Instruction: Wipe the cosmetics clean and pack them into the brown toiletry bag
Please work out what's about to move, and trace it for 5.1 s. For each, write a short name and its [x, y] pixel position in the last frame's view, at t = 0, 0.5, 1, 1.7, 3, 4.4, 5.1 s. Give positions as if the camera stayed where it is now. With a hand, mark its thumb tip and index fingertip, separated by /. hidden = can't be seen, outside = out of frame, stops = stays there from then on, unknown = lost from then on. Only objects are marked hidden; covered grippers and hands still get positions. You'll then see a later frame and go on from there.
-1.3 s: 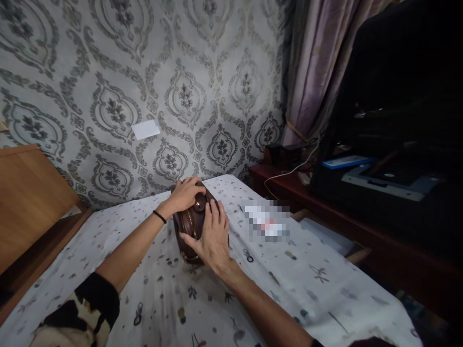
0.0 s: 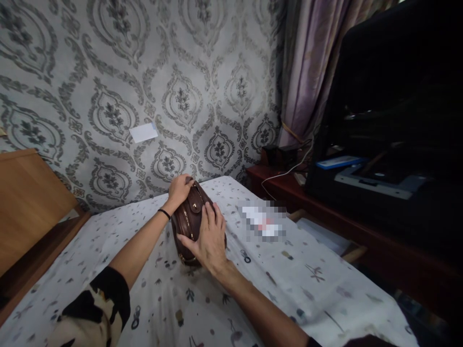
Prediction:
left hand: [192, 181]/[192, 184] [192, 182]/[193, 178] [191, 192]/[201, 194] [194, 189]/[197, 186] [191, 189]/[192, 185] [177, 184]/[178, 191] [198, 186]/[198, 189]

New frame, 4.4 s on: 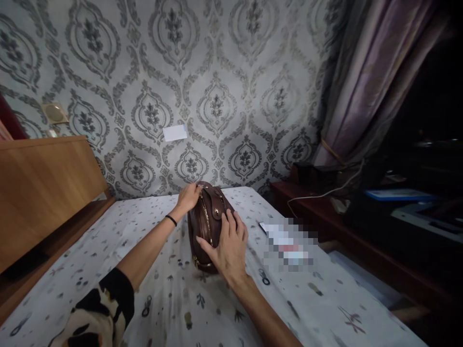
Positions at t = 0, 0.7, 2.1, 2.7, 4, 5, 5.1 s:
left hand: [200, 186]/[200, 192] [222, 192]/[221, 195] [200, 193]/[198, 199] [199, 195]/[200, 195] [206, 203]/[204, 210] [223, 197]/[221, 199] [222, 196]/[220, 197]
right hand: [198, 233]/[220, 213] [198, 234]/[220, 214] [202, 234]/[207, 216] [202, 235]/[204, 219] [201, 235]/[206, 218] [236, 232]/[230, 214] [235, 232]/[228, 214]

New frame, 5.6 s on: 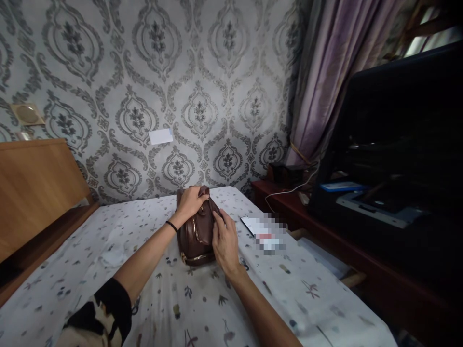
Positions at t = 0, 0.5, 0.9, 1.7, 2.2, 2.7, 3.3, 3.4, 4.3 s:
left hand: [206, 195]/[205, 198] [210, 201]/[207, 206] [209, 203]/[211, 203] [193, 203]/[192, 204] [193, 210]/[191, 211] [195, 219]/[192, 221] [196, 234]/[194, 237] [197, 238]/[195, 240] [196, 235]/[196, 234]
right hand: [217, 223]/[212, 212] [220, 223]/[215, 210] [216, 223]/[221, 210] [199, 234]/[216, 214] [198, 234]/[217, 214] [197, 238]/[217, 213] [202, 237]/[216, 212] [203, 237]/[216, 213] [214, 212]/[208, 209]

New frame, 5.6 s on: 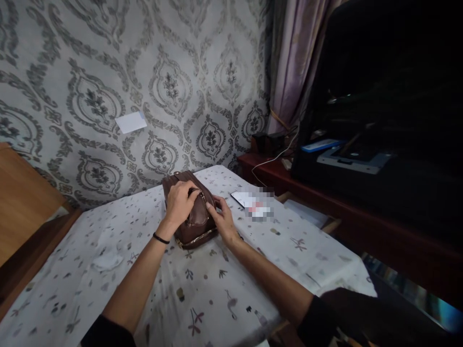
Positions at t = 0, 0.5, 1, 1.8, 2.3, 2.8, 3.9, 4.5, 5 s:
left hand: [196, 190]/[199, 191] [198, 191]/[200, 194] [200, 193]/[202, 197] [203, 199]/[205, 202] [204, 200]/[206, 202] [204, 200]/[206, 202] [201, 202]/[205, 204] [202, 204]/[207, 206] [192, 205]/[202, 200]

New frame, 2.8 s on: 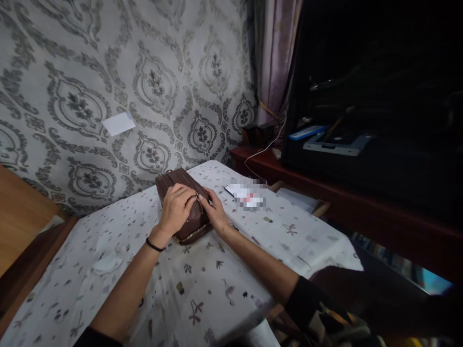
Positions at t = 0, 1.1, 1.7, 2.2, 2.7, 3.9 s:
left hand: [196, 196]/[198, 197] [193, 198]/[198, 199] [195, 200]/[199, 201] [184, 201]/[194, 196] [208, 229]/[216, 216] [197, 199]/[199, 198]

